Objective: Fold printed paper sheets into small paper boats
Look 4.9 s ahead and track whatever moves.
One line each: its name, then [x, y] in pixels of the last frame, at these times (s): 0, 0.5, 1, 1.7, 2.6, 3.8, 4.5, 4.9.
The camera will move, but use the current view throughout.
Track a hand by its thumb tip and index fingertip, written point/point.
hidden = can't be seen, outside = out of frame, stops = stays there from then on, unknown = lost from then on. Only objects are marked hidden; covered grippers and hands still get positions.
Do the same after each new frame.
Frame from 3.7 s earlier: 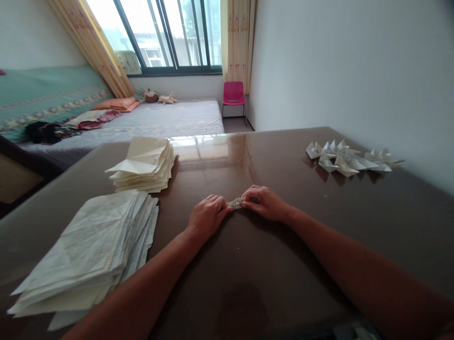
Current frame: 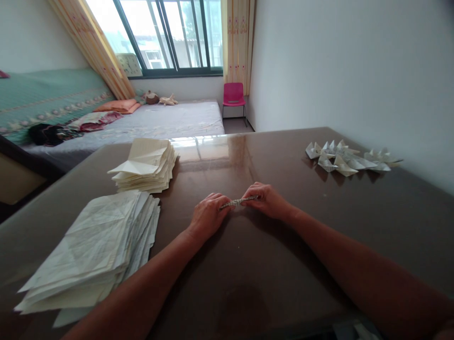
left hand: [234, 208]/[231, 207] [233, 206]/[234, 205] [236, 211]/[237, 210] [229, 208]/[232, 201] [229, 208]/[236, 200] [232, 207]/[235, 209] stops
right hand: [243, 204]/[244, 204] [246, 201]/[244, 194] [244, 201]/[241, 197] [241, 206]/[241, 204] [246, 201]/[244, 199] [246, 208]/[246, 208] [252, 197]/[252, 195] [243, 206]/[243, 204]

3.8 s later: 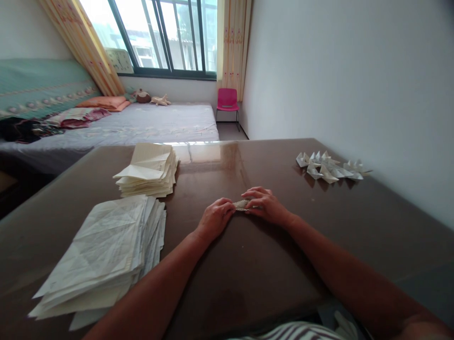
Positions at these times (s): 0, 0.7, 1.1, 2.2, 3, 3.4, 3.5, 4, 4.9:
printed paper boat: [241, 205] [245, 204] [242, 207] [346, 140] [332, 155] stops
creased white paper sheet: [101, 241] [101, 241] [101, 241] [101, 241] [101, 241] [101, 241] [101, 241] [101, 241] [206, 206]
left hand: [235, 210]/[237, 212] [236, 211]/[238, 212] [236, 211]/[238, 212] [232, 207]/[233, 201] [232, 206]/[233, 203] [232, 206]/[234, 204] [232, 206]/[235, 205] [211, 221]/[215, 209] unknown
right hand: [247, 211]/[247, 211] [252, 201]/[252, 199] [244, 209]/[244, 207] [344, 143]/[350, 148] [334, 155]/[340, 157] [340, 147]/[341, 150] [332, 145]/[330, 148] [267, 221]/[260, 218] [269, 218]/[261, 215]

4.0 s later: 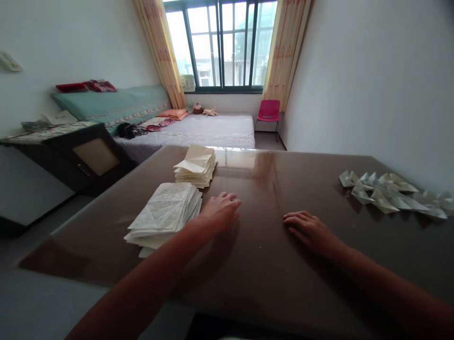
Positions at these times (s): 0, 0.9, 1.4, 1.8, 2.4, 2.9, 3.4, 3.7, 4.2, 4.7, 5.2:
creased white paper sheet: [165, 206] [231, 202] [266, 200] [264, 194] stops
right hand: [290, 231]/[283, 227] [293, 229]/[285, 224] [286, 195]/[279, 187] [286, 203]/[277, 197] [276, 196]/[278, 199] [275, 196]/[272, 195] [276, 196]/[272, 194] [275, 196]/[272, 194] [272, 198]/[266, 193] [272, 207]/[266, 205] [270, 207]/[267, 201]

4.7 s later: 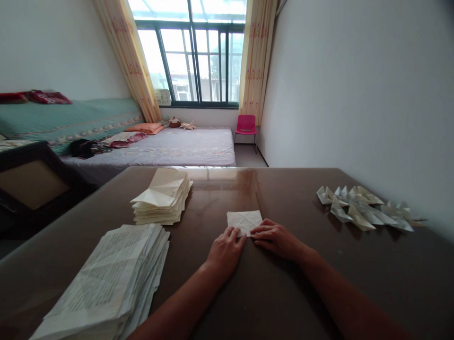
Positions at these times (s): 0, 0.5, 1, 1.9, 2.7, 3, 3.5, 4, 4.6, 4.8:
left hand: [241, 244]/[247, 237] [240, 243]/[241, 234] [237, 241]/[242, 234] [241, 241]/[242, 243] [236, 234]/[241, 231] [237, 234]/[241, 231] [237, 237]/[240, 231] [244, 240]/[246, 236] [245, 244]/[248, 236] [245, 245]/[248, 238]
right hand: [257, 243]/[250, 240] [255, 242]/[251, 233] [261, 232]/[257, 231] [257, 231]/[255, 234] [252, 220]/[254, 223] [252, 221]/[254, 222] [252, 221]/[255, 222] [252, 221]/[255, 222] [252, 227]/[247, 214] [245, 250]/[240, 229]

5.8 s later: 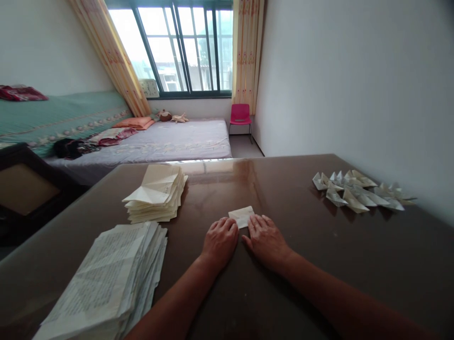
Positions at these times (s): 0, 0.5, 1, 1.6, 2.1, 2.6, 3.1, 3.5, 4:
left hand: [237, 232]/[238, 230] [234, 230]/[236, 218] [232, 228]/[239, 218] [235, 227]/[241, 222] [234, 224]/[241, 216] [228, 223]/[236, 219] [224, 222]/[231, 219] [225, 221]/[230, 219] [239, 232]/[244, 228]
right hand: [243, 237]/[246, 220] [240, 240]/[244, 219] [242, 239]/[245, 218] [242, 240]/[240, 221] [250, 226]/[252, 202] [250, 229]/[249, 211] [248, 238]/[247, 214] [250, 230]/[247, 217] [251, 232]/[241, 222]

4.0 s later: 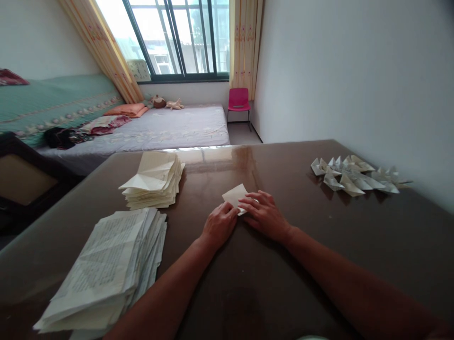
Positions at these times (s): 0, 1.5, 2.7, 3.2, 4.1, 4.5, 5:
left hand: [237, 216]/[241, 213] [238, 223]/[243, 221] [238, 222]/[242, 222] [240, 223]/[247, 216] stops
right hand: [248, 216]/[239, 207] [250, 204]/[252, 208] [249, 202]/[253, 205] [248, 202]/[253, 205] [247, 202]/[253, 204] [248, 203]/[253, 203] [257, 199]/[254, 198]

